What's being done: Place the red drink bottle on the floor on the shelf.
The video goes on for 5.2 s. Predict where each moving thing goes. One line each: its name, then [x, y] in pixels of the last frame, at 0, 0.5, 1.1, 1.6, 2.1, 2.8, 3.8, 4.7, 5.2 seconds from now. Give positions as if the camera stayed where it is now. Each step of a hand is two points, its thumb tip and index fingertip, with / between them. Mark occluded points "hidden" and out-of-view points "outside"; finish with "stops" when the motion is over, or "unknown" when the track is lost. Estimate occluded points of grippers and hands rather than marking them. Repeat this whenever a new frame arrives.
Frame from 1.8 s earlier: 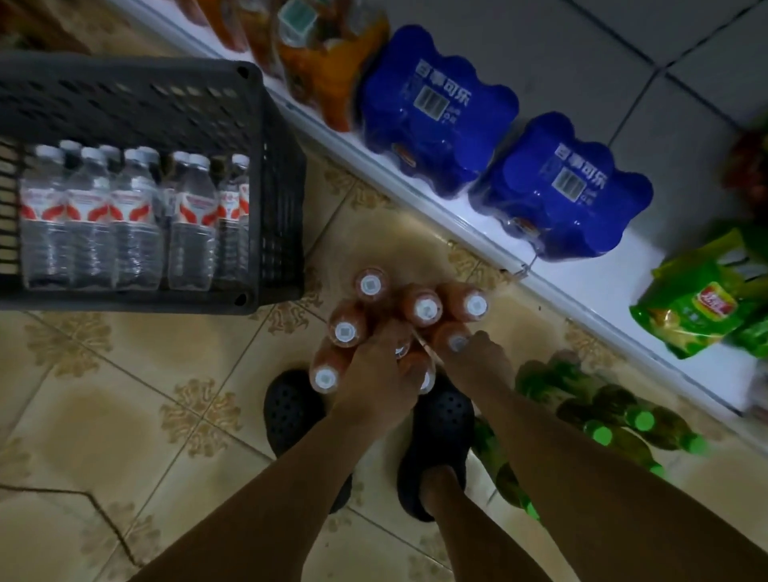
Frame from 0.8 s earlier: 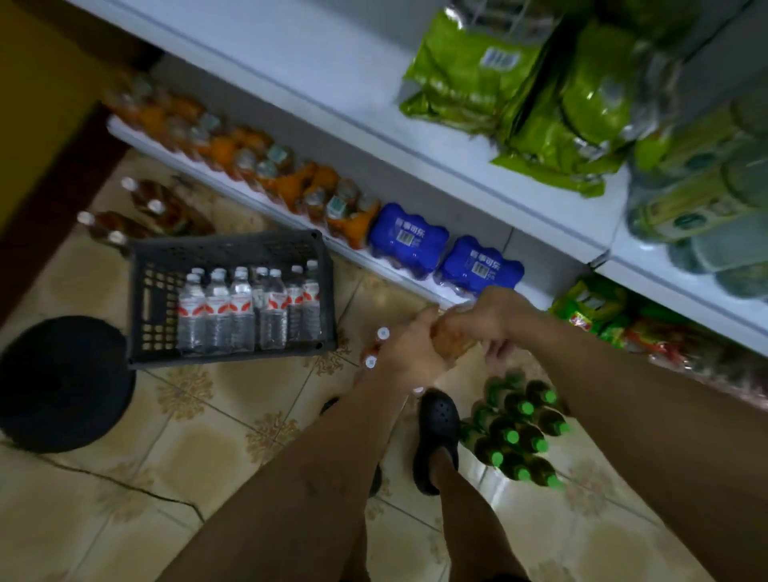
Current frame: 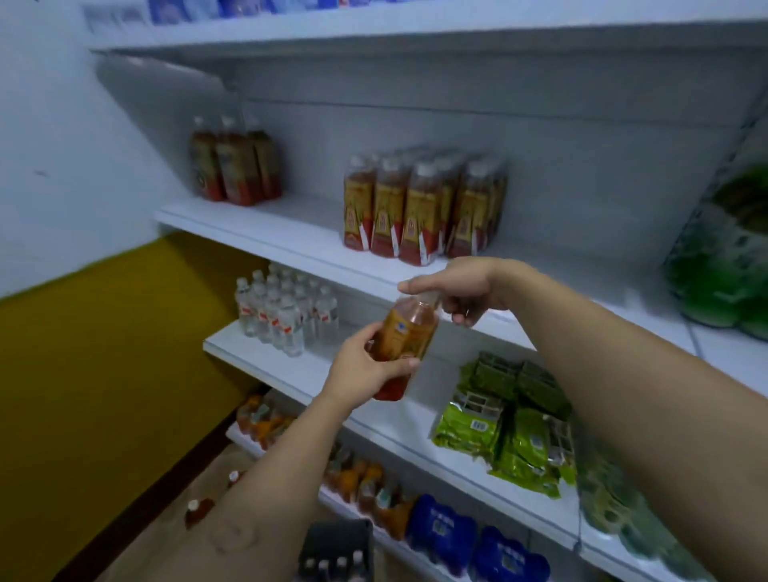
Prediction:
red tea bottle with gold label: [403, 344] [455, 247] [474, 220] [466, 214] [460, 213] stops
left hand: [419, 363]/[401, 331] [466, 259]/[437, 233] [467, 262]/[452, 226] [462, 252]/[456, 232] [461, 258]/[454, 239] [449, 275]/[436, 250] [451, 371]/[444, 348] outside outside
right hand: [397, 288]/[425, 304] [443, 248]/[441, 242] [461, 236]/[471, 226] [451, 238]/[475, 222] [442, 240]/[471, 223] [446, 265]/[467, 237] [456, 380]/[474, 350] outside outside

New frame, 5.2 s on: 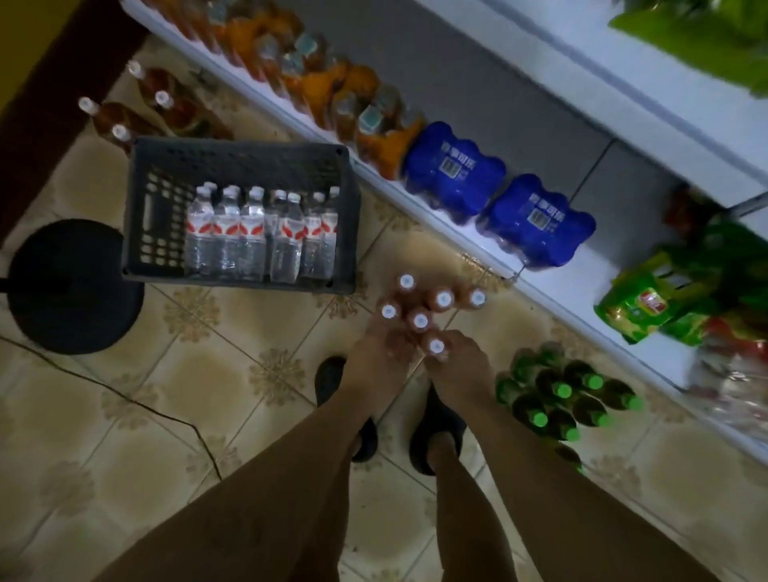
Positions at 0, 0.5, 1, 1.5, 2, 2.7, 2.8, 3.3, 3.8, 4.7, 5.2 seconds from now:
red tea bottle with gold label: [434, 344] [434, 344] [424, 339] [447, 331] outside hidden hidden hidden hidden hidden hidden
left hand: [410, 342]/[406, 329] [418, 342]/[416, 329] [427, 333]/[422, 324] [459, 328]/[443, 287] [477, 88]/outside unknown
right hand: [428, 352]/[433, 338] [427, 354]/[446, 339] [423, 347]/[433, 332] [452, 335]/[456, 327] outside unknown

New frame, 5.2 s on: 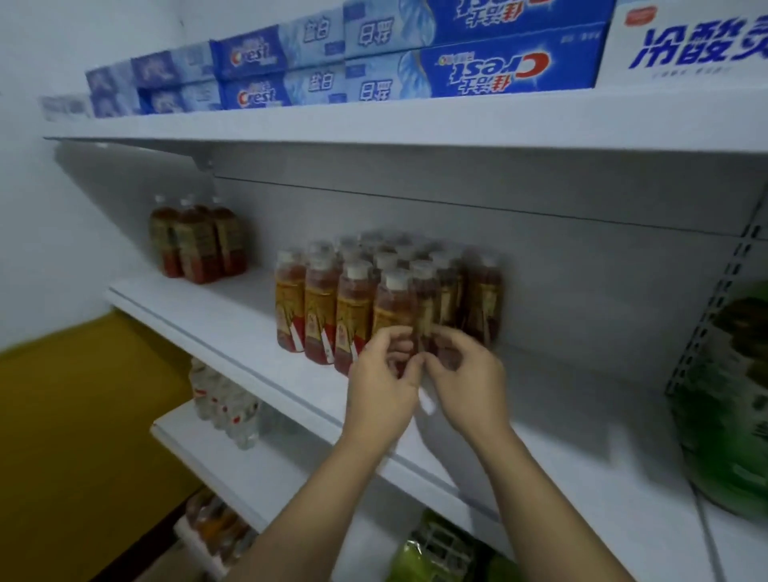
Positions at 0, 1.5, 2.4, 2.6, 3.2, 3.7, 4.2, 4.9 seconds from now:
red tea bottle with gold label: outside outside outside outside outside [176, 423] [424, 383] [487, 324]
left hand: [421, 354]/[417, 330] outside outside outside outside/[237, 536] [217, 420]/[196, 365] [454, 374]/[433, 343] [469, 363]/[458, 344]
right hand: [425, 353]/[429, 325] outside outside outside outside/[222, 580] [147, 497]/[240, 389] [400, 436]/[431, 375] [467, 356]/[493, 340]

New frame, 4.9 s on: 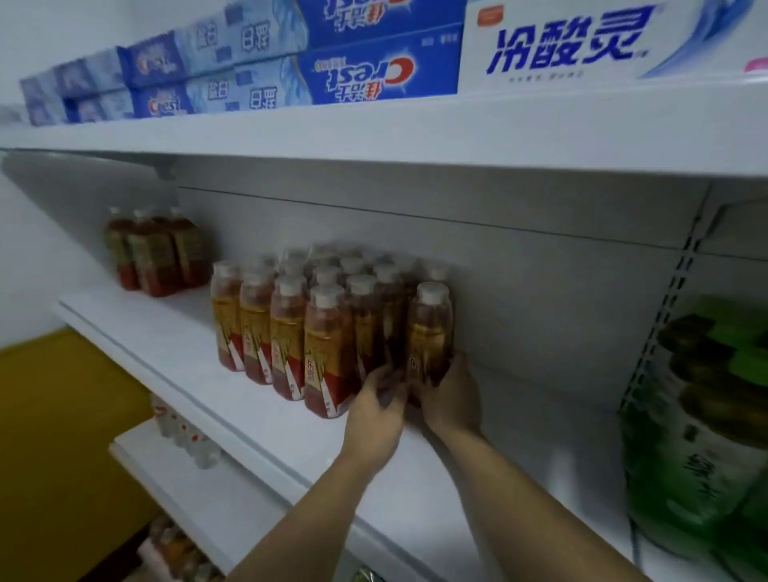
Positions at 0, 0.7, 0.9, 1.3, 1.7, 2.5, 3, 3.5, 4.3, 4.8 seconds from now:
red tea bottle with gold label: [428, 342] [420, 331] [418, 333] [431, 318] stops
left hand: [407, 384]/[399, 363] [389, 390]/[390, 365] [390, 399]/[396, 376] [378, 447]/[368, 402] outside outside outside outside outside outside
right hand: [408, 376]/[439, 357] [397, 360]/[437, 341] [382, 380]/[436, 354] [383, 426]/[405, 398] outside outside outside outside outside outside

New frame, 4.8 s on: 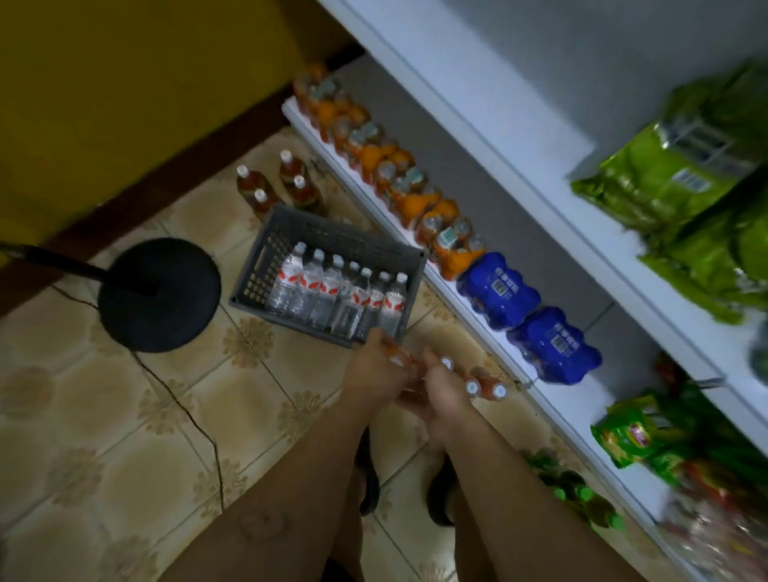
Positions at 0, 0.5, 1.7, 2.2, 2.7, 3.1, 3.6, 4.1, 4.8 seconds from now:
red tea bottle with gold label: [402, 364] [445, 158] hidden hidden hidden hidden hidden hidden hidden
left hand: [431, 364]/[400, 347] [464, 94]/[434, 79] unknown
right hand: [422, 350]/[403, 357] [419, 186]/[429, 137] unknown

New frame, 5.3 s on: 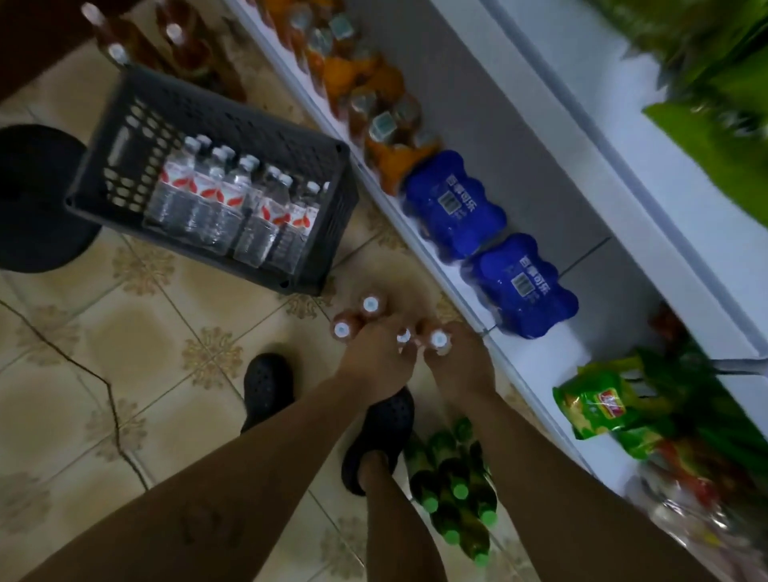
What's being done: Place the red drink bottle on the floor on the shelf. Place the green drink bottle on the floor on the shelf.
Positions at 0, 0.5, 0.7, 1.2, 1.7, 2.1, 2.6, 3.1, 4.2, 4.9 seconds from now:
red tea bottle with gold label: [434, 336] [430, 331] [429, 330] [460, 336] [419, 153] hidden hidden hidden hidden hidden
left hand: [410, 340]/[413, 328] [420, 353]/[418, 327] [417, 343]/[419, 318] [441, 352]/[435, 314] [421, 248]/[387, 144] unknown
right hand: [424, 349]/[431, 335] [426, 344]/[440, 312] [426, 344]/[438, 315] [452, 341]/[462, 332] [395, 148]/[432, 163] unknown

